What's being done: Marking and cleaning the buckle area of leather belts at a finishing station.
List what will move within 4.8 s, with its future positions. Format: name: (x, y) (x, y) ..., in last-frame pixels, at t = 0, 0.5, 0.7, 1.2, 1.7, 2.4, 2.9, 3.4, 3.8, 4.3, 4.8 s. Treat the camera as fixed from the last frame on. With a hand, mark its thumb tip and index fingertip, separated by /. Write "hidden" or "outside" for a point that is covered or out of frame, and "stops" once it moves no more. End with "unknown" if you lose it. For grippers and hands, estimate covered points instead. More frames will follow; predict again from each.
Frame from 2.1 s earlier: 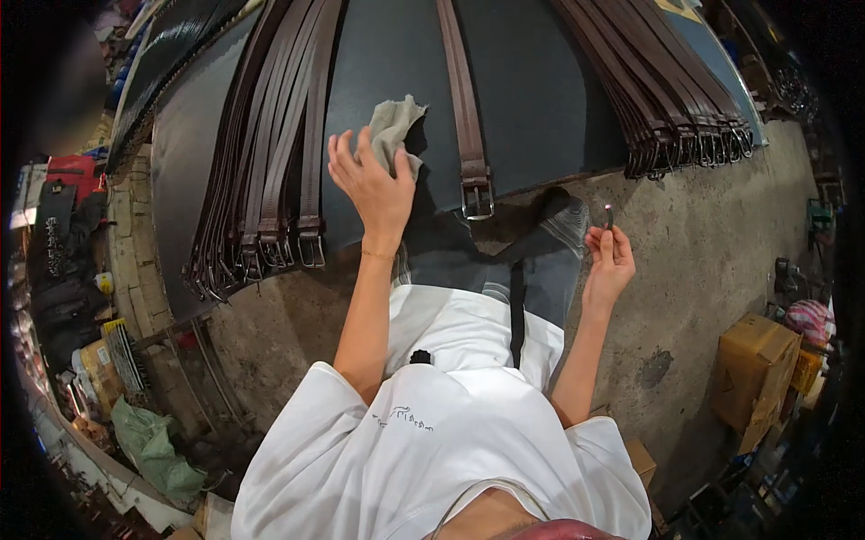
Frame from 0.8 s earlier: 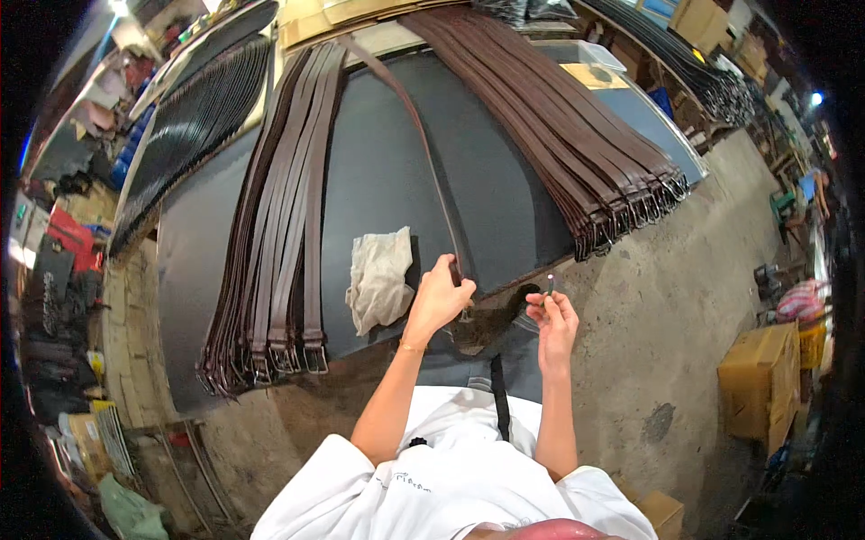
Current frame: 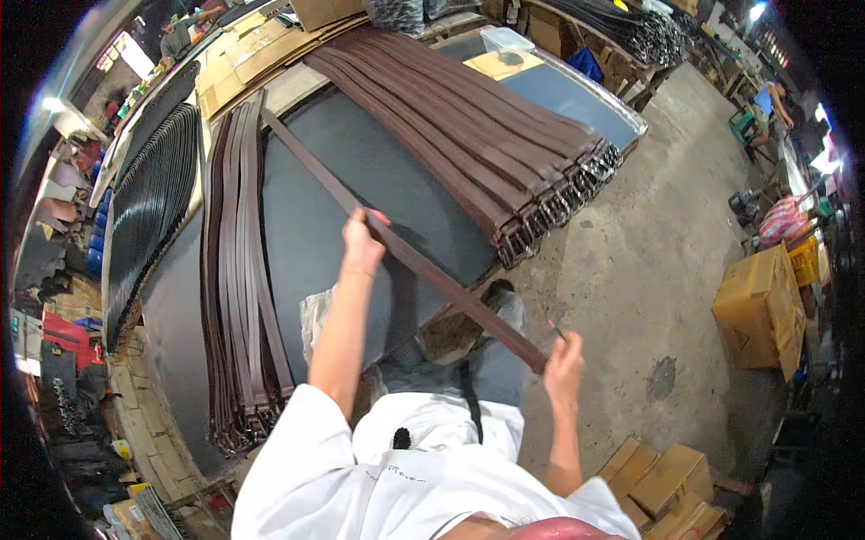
brown leather belt: (381, 231) (400, 174) (433, 154) (445, 169) (441, 175) (437, 152) (423, 139) stops
brown leather belt: (253, 256) (253, 256) (253, 256) (253, 256) (253, 256) (253, 256) (253, 256) (253, 256) (253, 256) (253, 256) (277, 251)
beige cloth rag: (316, 321) (316, 321) (316, 321) (316, 321) (316, 321) (316, 321) (316, 321) (316, 321) (320, 320) (412, 247) (399, 244)
green stick with glowing tip: (558, 331) (688, 397) (699, 372) (674, 301) (599, 254) (543, 206) (587, 235) (586, 269) (583, 278) (564, 255) (379, 296)
left hand: (358, 207)/(376, 211) (268, 34)/(284, 41) (305, 46)/(312, 59) (390, 100)/(365, 93) (384, 110)/(361, 110) (483, 214)/(494, 196) (481, 215)/(486, 205) (477, 231)/(471, 210) (349, 320)/(321, 309) (427, 260)/(407, 245) (312, 375)/(300, 365)
right hand: (563, 340)/(568, 334) (683, 403)/(691, 399) (692, 378)/(703, 375) (669, 305)/(674, 304) (600, 264)/(604, 264) (544, 210)/(545, 211) (584, 246)/(581, 245) (582, 279)/(583, 278) (583, 288)/(578, 287) (563, 268)/(558, 267) (386, 301)/(386, 296)

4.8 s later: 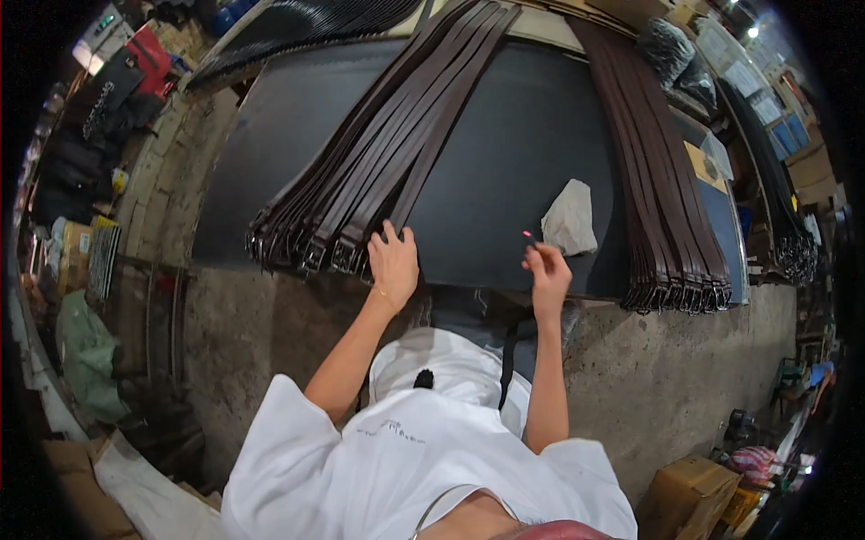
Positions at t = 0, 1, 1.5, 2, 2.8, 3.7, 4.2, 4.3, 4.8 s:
brown leather belt: (441, 128) (499, 189) (496, 200) (497, 212) stops
green stick with glowing tip: (531, 240) (561, 229) (498, 238) (496, 249) (515, 246) (508, 254) (507, 253) (507, 254) (519, 246)
left hand: (404, 250)/(402, 232) (474, 250)/(477, 235) (484, 264)/(484, 262) (485, 273)/(486, 267) (484, 275)/(487, 262) (486, 275)/(487, 265) (484, 274)/(490, 261) (484, 274)/(490, 261) (477, 280)/(483, 273)
right hand: (535, 249)/(534, 245) (562, 240)/(562, 231) (513, 234)/(508, 228) (509, 247)/(504, 239) (525, 246)/(522, 237) (521, 254)/(516, 244) (521, 252)/(516, 243) (520, 253)/(515, 244) (528, 249)/(526, 239)

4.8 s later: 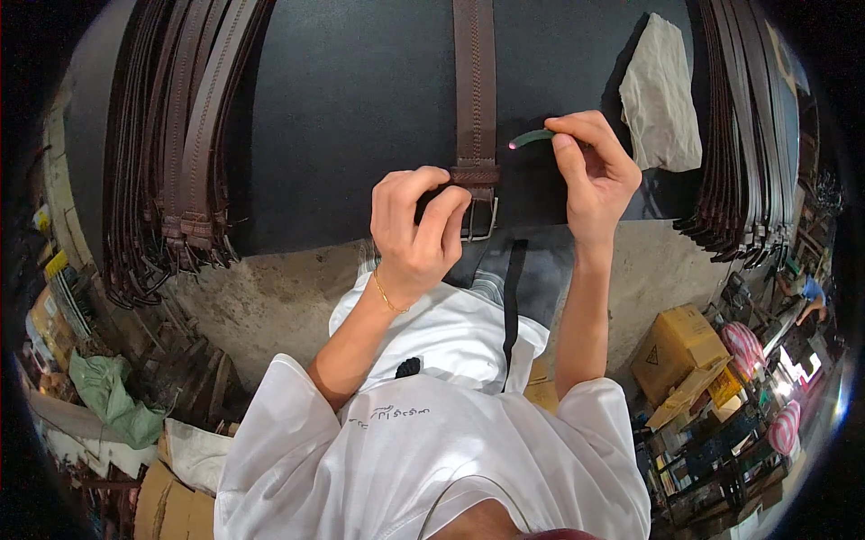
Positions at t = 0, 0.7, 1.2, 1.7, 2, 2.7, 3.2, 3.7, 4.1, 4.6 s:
brown leather belt: (474, 81) (479, 81) (478, 81) (479, 78) (481, 79) (479, 82) (478, 83) outside stops
beige cloth rag: (660, 99) (660, 99) (660, 99) (660, 99) (660, 99) (660, 99) (660, 99) (660, 99) (637, 112) (490, 104)
green stick with glowing tip: (531, 136) (477, 182) (473, 182) (474, 181) (555, 163) (508, 182) (506, 183) (645, 180) (662, 280) (667, 218)
left hand: (450, 196)/(460, 192) (460, 212)/(465, 209) (458, 211)/(463, 209) (462, 214)/(462, 208) (484, 206)/(499, 189) (487, 219)/(499, 217) (489, 222)/(497, 218) (525, 164)/(515, 138) (600, 105)/(611, 91) (483, 160)/(485, 136)
right hand: (551, 142)/(546, 123) (502, 180)/(493, 167) (499, 182)/(489, 167) (502, 177)/(494, 168) (573, 163)/(571, 152) (531, 182)/(526, 168) (529, 182)/(524, 171) (653, 197)/(659, 175) (663, 291)/(668, 275) (660, 232)/(659, 212)

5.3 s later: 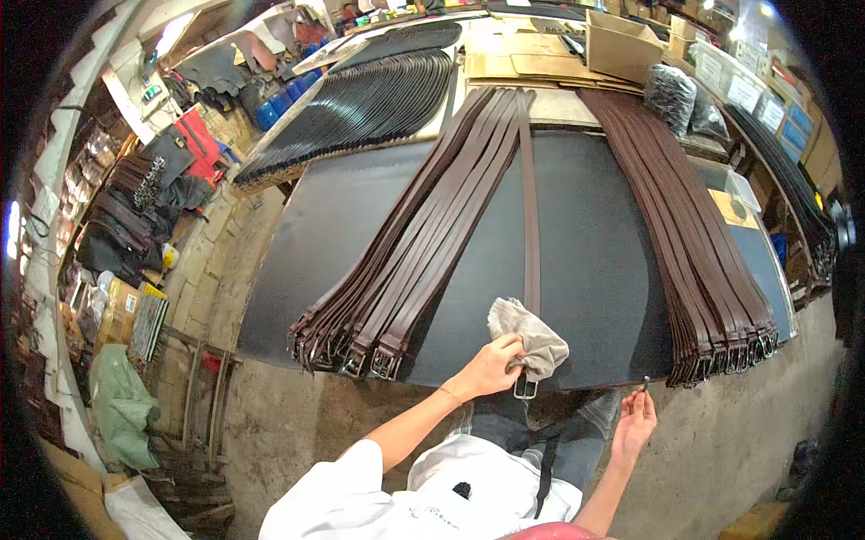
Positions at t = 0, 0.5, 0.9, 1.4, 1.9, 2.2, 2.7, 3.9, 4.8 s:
brown leather belt: (530, 216) (530, 216) (530, 216) (530, 216) (530, 216) (530, 216) (530, 216) (530, 216) (530, 273)
beige cloth rag: (528, 337) (521, 343) (518, 338) (514, 333) (517, 340) (519, 340) (650, 407) (471, 312) (463, 317)
green stick with glowing tip: (645, 386) (645, 388) (640, 369) (619, 374) (648, 384) (628, 367) (683, 414) (651, 412) (657, 402)
left hand: (527, 366)/(528, 353) (515, 372)/(524, 363) (522, 355)/(519, 343) (514, 346)/(506, 342) (526, 363)/(521, 344) (528, 362)/(522, 344) (636, 409)/(635, 403) (481, 327)/(475, 304) (515, 368)/(507, 360)
right hand: (642, 394)/(640, 388) (641, 402)/(641, 394) (632, 387)/(639, 381) (617, 386)/(621, 384) (645, 389)/(645, 383) (634, 380)/(637, 399) (677, 425)/(680, 427) (650, 420)/(650, 409) (655, 412)/(654, 402)

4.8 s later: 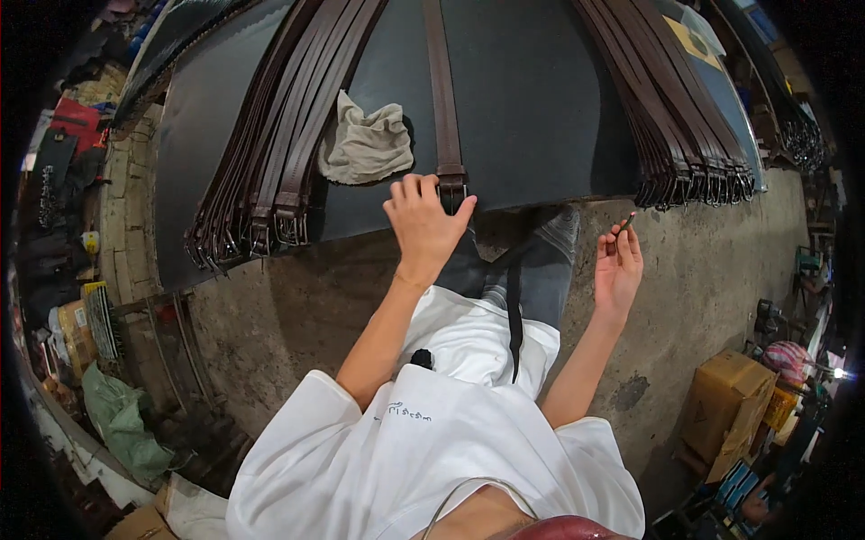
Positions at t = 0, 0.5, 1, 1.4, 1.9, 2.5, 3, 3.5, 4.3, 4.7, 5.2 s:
brown leather belt: (442, 78) (467, 77) (460, 81) (461, 93) (465, 106) (464, 105) (467, 105) (466, 105) (470, 114) stops
green stick with glowing tip: (627, 221) (472, 97) (465, 110) (466, 141) (481, 173) (486, 167) (478, 146) (479, 160) (504, 174) (501, 175) (530, 150)
left hand: (445, 189)/(433, 181) (505, 224)/(493, 185) (463, 180)/(466, 169) (470, 200)/(468, 194) (466, 200)/(465, 194) (464, 199)/(463, 193) (471, 174)/(466, 174) (473, 179)/(469, 179) (493, 208)/(492, 198) (490, 208)/(489, 199) (474, 180)/(472, 166)
right hand: (627, 233)/(624, 221) (492, 105)/(486, 97) (479, 114)/(470, 110) (484, 134)/(474, 130) (496, 165)/(490, 159) (499, 158)/(492, 153) (493, 138)/(486, 133) (490, 149)/(486, 145) (517, 166)/(512, 160) (515, 168)/(511, 162) (535, 148)/(529, 142)

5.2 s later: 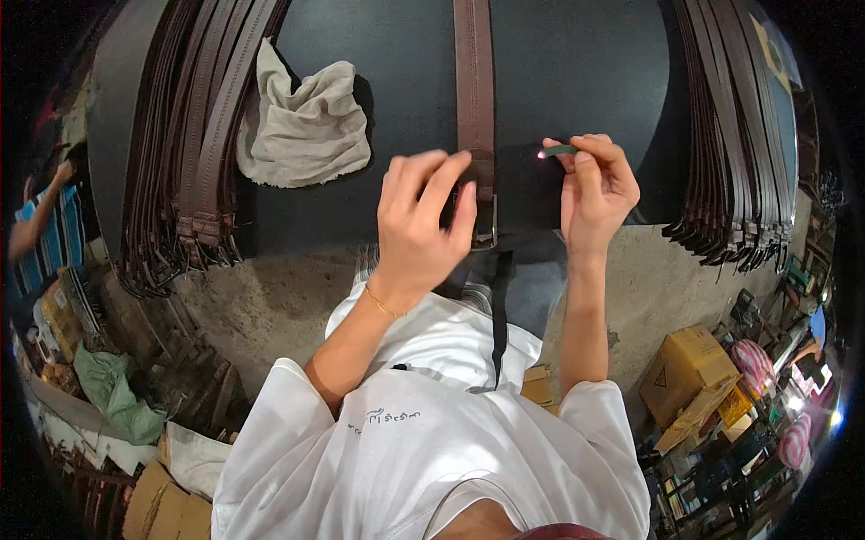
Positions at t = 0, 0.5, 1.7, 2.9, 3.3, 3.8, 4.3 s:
brown leather belt: (474, 78) (476, 76) (477, 47) (477, 47) outside outside (591, 40)
beige cloth rag: (304, 121) (304, 121) (412, 106) (311, 98) stops
green stick with glowing tip: (558, 151) (508, 153) (605, 113) (680, 238) (618, 184) (632, 221) (641, 308)
left hand: (466, 188)/(465, 171) (477, 190)/(477, 183) (491, 148)/(489, 122) (453, 121)/(415, 84) (483, 138)/(455, 92) (532, 169)/(531, 168) outside
right hand: (565, 148)/(560, 141) (530, 146)/(525, 135) (615, 123)/(610, 107) (664, 244)/(660, 240) (621, 201)/(620, 201) (635, 236)/(627, 221) (644, 318)/(644, 308)

